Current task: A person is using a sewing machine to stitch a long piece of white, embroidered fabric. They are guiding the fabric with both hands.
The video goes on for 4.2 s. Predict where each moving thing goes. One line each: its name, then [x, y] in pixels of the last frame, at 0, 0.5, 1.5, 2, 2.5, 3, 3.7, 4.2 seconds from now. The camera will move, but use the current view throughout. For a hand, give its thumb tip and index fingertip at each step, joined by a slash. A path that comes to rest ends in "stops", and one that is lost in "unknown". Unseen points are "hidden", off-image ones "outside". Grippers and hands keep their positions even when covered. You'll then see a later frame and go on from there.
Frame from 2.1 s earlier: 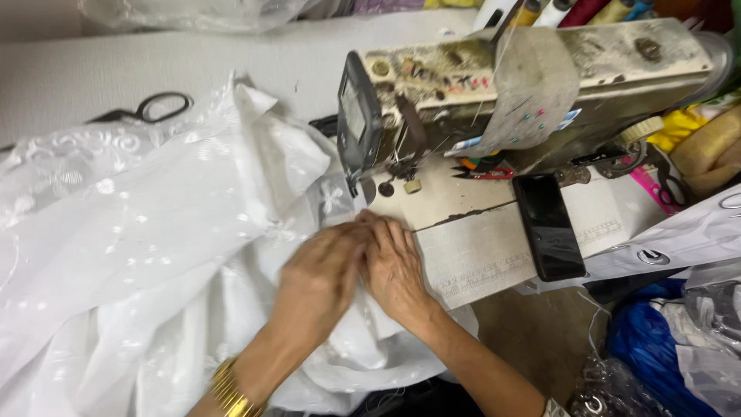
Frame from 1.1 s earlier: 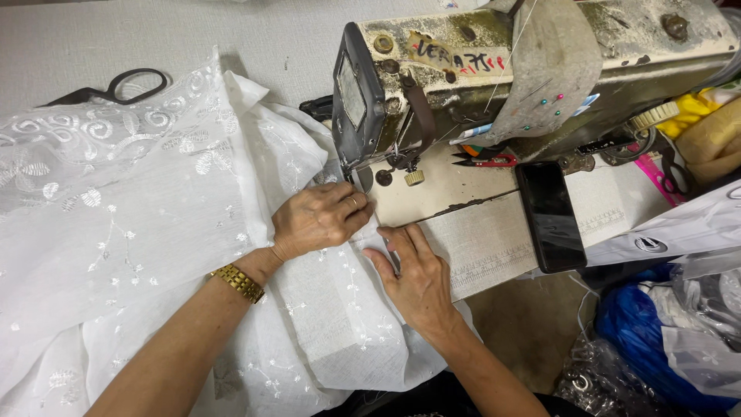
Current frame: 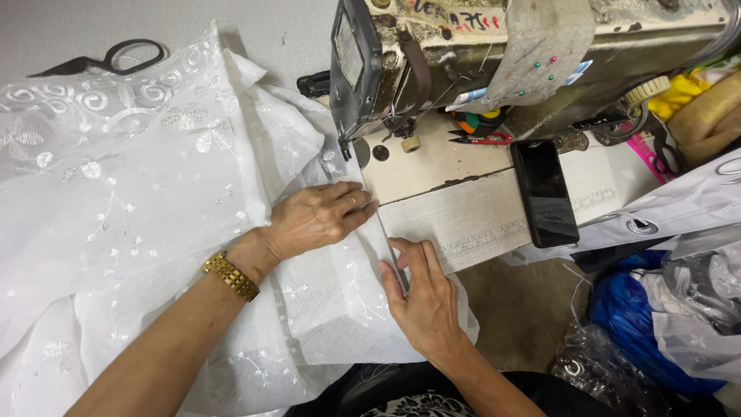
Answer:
white embroidered fabric: [191, 220] [192, 230] [167, 202] [169, 194] [173, 178] [181, 180] [139, 220] [188, 234]
left hand: [350, 203]/[373, 201] [359, 212]/[368, 214] [366, 258]/[371, 220] [364, 248]/[367, 212] [354, 219]/[360, 189] [350, 199]/[354, 167] [324, 289]/[287, 232] [311, 269]/[264, 211]
right hand: [385, 263]/[392, 244] [379, 266]/[382, 253] [376, 309]/[369, 253] [363, 307]/[361, 239] [349, 277]/[356, 217] [342, 248]/[347, 189] [332, 225]/[340, 182] [388, 272]/[397, 242]

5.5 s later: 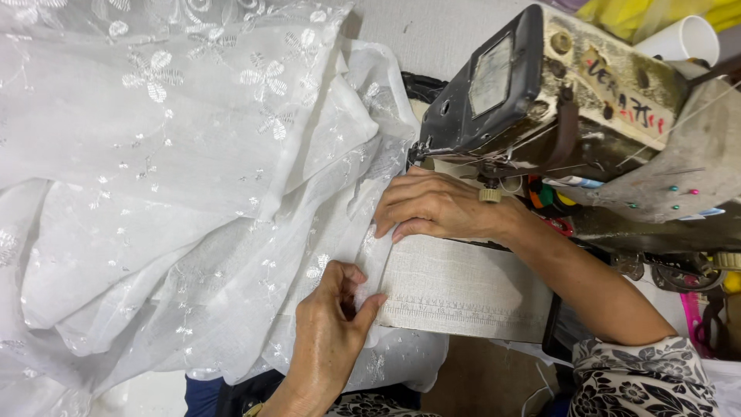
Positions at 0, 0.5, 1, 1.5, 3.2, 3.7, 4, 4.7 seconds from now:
white embroidered fabric: [203, 197] [195, 177] [234, 153] [231, 135] [224, 156] [206, 169] [209, 180] [196, 173]
left hand: [384, 298]/[362, 286] [385, 291]/[383, 306] [410, 236]/[415, 225] [389, 253]/[413, 224] [261, 238]/[315, 182] [399, 273]/[388, 240] [390, 289]/[382, 287] [377, 282]/[368, 277]
right hand: [390, 240]/[378, 237] [383, 236]/[376, 226] [410, 267]/[396, 249] [411, 281]/[395, 258] [403, 285]/[369, 262] [374, 373]/[358, 366] [416, 227]/[397, 219] [387, 218]/[386, 223]

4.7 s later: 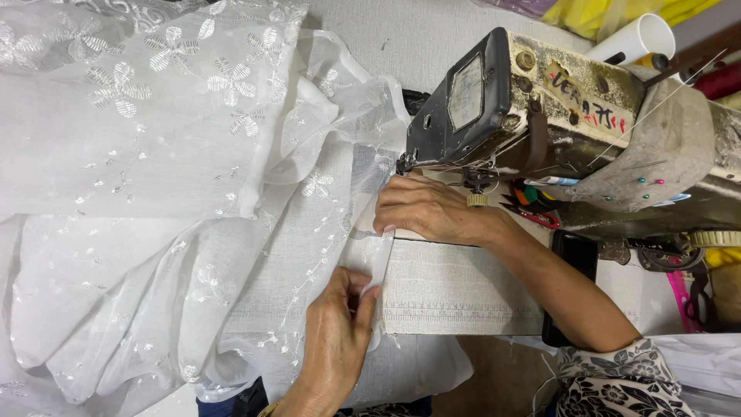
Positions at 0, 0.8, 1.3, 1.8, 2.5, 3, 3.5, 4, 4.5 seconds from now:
white embroidered fabric: [197, 203] [226, 170] [228, 163] [230, 153] [235, 154] [230, 172] [222, 180] [238, 175] [237, 174]
left hand: [378, 290]/[369, 286] [389, 229]/[395, 219] [380, 148]/[392, 139] [390, 143]/[395, 125] [400, 128]/[396, 118] [370, 257]/[370, 201] [392, 222]/[401, 211] [394, 225]/[404, 222] [397, 228]/[403, 221]
right hand: [382, 228]/[382, 233] [410, 258]/[390, 245] [405, 255]/[395, 241] [413, 250]/[403, 238] [411, 222]/[403, 218] [413, 216]/[403, 203] [416, 251]/[405, 236] [441, 277]/[449, 252] [393, 277]/[413, 265]

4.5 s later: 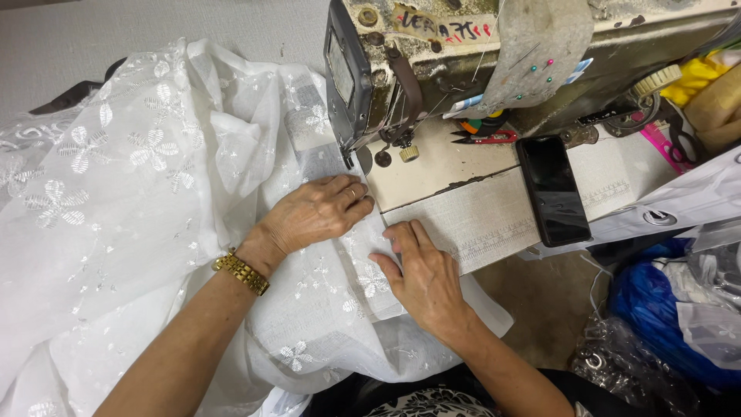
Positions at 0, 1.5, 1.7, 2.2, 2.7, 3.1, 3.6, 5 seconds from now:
white embroidered fabric: [191, 232] [204, 239] [203, 239] [211, 230] [214, 236] [208, 237] [184, 234] [188, 206]
left hand: [360, 211]/[363, 202] [364, 227]/[369, 237] [377, 265]/[384, 239] [369, 268]/[378, 254] [369, 244]/[378, 253] [374, 246]/[376, 261] [374, 295]/[387, 266] [374, 251]/[383, 234]
right hand: [373, 256]/[385, 237] [392, 283]/[389, 278] [385, 286]/[385, 275] [413, 299]/[419, 272] [389, 313]/[406, 297] [404, 306]/[400, 294] [428, 308]/[395, 296] [388, 267]/[389, 269]

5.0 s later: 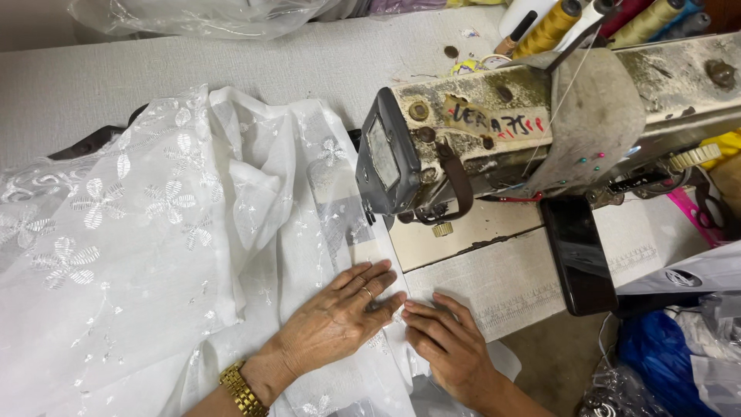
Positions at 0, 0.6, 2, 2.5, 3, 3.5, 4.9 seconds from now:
white embroidered fabric: [203, 261] [209, 249] [189, 275] [202, 270] [202, 271] [203, 277] [213, 280]
left hand: [391, 314]/[401, 297] [374, 280]/[384, 258] [367, 238]/[371, 239] [374, 260]/[378, 255] [373, 258]/[378, 254] [379, 306]/[385, 272] [384, 272]/[390, 282]
right hand: [404, 331]/[405, 333] [396, 285]/[387, 291] [390, 257]/[377, 254] [435, 297]/[433, 277] [388, 312]/[404, 292] [395, 325]/[401, 301] [423, 348]/[412, 342]

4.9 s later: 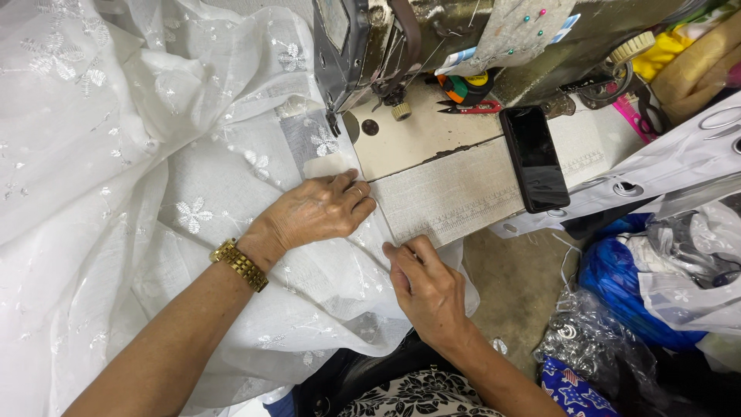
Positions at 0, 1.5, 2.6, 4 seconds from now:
white embroidered fabric: [179, 197] [156, 163] [153, 200] [178, 205]
left hand: [355, 188]/[362, 197] [362, 223]/[365, 186] [305, 299]/[274, 242] [354, 189]/[366, 184]
right hand: [398, 253]/[386, 245] [383, 284]/[376, 238] [352, 228]/[356, 202] [372, 233]/[386, 211]

